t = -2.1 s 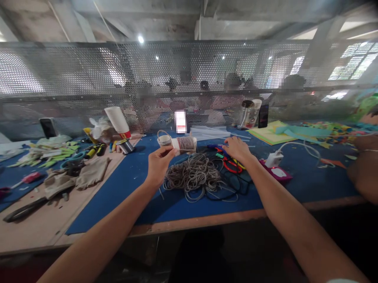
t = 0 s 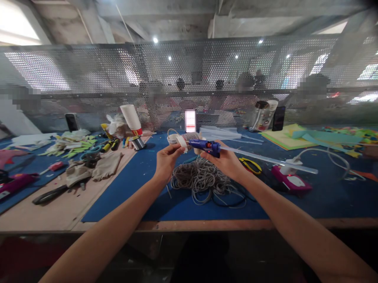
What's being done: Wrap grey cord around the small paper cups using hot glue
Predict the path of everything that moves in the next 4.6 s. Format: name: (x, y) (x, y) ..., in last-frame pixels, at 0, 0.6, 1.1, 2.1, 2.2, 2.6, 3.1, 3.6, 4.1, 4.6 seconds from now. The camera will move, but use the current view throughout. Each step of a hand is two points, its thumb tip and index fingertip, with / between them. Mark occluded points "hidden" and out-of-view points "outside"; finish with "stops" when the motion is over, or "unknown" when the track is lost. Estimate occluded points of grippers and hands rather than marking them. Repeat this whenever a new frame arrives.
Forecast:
blue hot glue gun: (207, 147) (207, 147) (207, 147) (207, 147) (207, 147) (206, 147) (207, 147) (208, 145) (213, 137) (217, 137)
right hand: (203, 154)/(208, 151) (203, 154)/(208, 153) (203, 154)/(209, 153) (204, 154)/(209, 153) (204, 154)/(209, 153) (204, 155)/(209, 153) (204, 155)/(208, 153) (204, 154)/(206, 153) (211, 147)/(213, 149) (219, 144)/(220, 146)

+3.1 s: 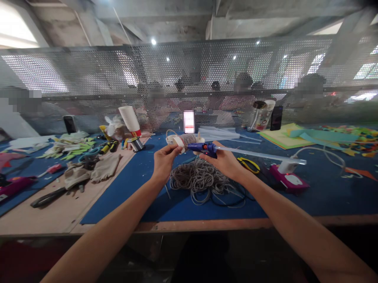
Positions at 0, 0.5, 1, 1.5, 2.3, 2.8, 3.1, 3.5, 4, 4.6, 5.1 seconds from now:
cord-wrapped paper cup: (186, 141) (186, 142) (192, 146) (192, 146) (193, 147) (194, 147) (195, 147) (195, 147) (196, 150) (197, 153) (200, 155)
blue hot glue gun: (205, 148) (206, 145) (212, 137) (215, 136) (227, 142) (227, 145) (226, 147) (235, 151) stops
left hand: (182, 148)/(182, 146) (182, 147)/(181, 146) (185, 150)/(184, 147) (187, 150)/(185, 148) (188, 151)/(187, 149) (189, 152)/(189, 150) (190, 153)/(189, 151) (191, 153)/(190, 151) (192, 154)/(192, 153) (196, 158)/(194, 156) (196, 160)/(195, 160)
right hand: (202, 156)/(207, 153) (203, 154)/(204, 153) (209, 147)/(212, 149) (217, 144)/(219, 146) (230, 145)/(234, 153) (230, 148)/(234, 151) (231, 148)/(235, 151) (224, 140)/(225, 141) (207, 152)/(205, 151) (208, 150)/(202, 148) (207, 149)/(205, 149)

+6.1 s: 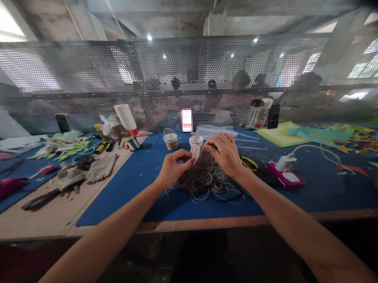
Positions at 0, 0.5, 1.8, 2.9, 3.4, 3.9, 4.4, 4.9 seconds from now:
cord-wrapped paper cup: (200, 155) (200, 155) (196, 152) (192, 146) stops
blue hot glue gun: (234, 150) (234, 150) (234, 150) (234, 150) (225, 146) (226, 129) (217, 127) (214, 132)
left hand: (195, 159)/(194, 160) (195, 160)/(195, 161) (187, 151)/(187, 152) (185, 149)/(184, 149) stops
right hand: (207, 146)/(207, 146) (206, 146)/(207, 146) (200, 158)/(200, 142) (221, 137)/(220, 136) (228, 149)/(235, 153) (231, 134)/(227, 142) (218, 135)/(217, 139) (210, 141)/(209, 141)

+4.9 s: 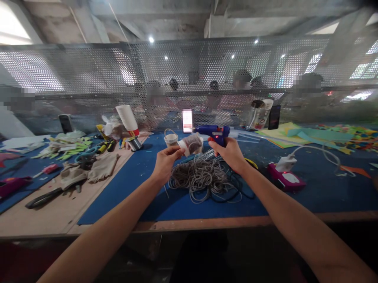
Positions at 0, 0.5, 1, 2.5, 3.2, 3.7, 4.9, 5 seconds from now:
blue hot glue gun: (214, 132) (205, 144) stops
right hand: (210, 142)/(209, 142) (201, 151)/(205, 151) (202, 151)/(207, 153) (204, 151)/(206, 151) (202, 153)/(206, 150) (203, 153)/(207, 152) (203, 152)/(206, 148) (203, 151)/(207, 148)

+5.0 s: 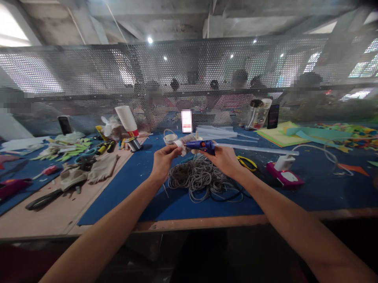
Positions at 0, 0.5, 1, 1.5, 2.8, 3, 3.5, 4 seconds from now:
blue hot glue gun: (203, 145) (204, 144) (204, 145) (204, 145) (204, 139) (204, 138) (210, 134) (225, 135)
right hand: (202, 151)/(206, 148) (205, 150)/(205, 145) (203, 150)/(205, 145) (202, 151)/(206, 152) (207, 145)/(209, 150) (207, 145)/(209, 149) (210, 140)/(214, 144) (228, 137)/(229, 145)

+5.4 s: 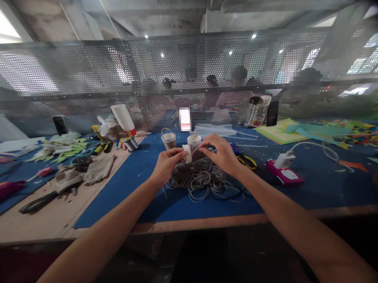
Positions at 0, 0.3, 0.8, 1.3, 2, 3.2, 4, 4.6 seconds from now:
cord-wrapped paper cup: (193, 153) (193, 154) (195, 155) (196, 156) (197, 156) stops
left hand: (187, 153)/(188, 152) (188, 154)/(189, 153) (192, 157)/(192, 156) (194, 159)/(193, 158) (195, 161)/(194, 160) stops

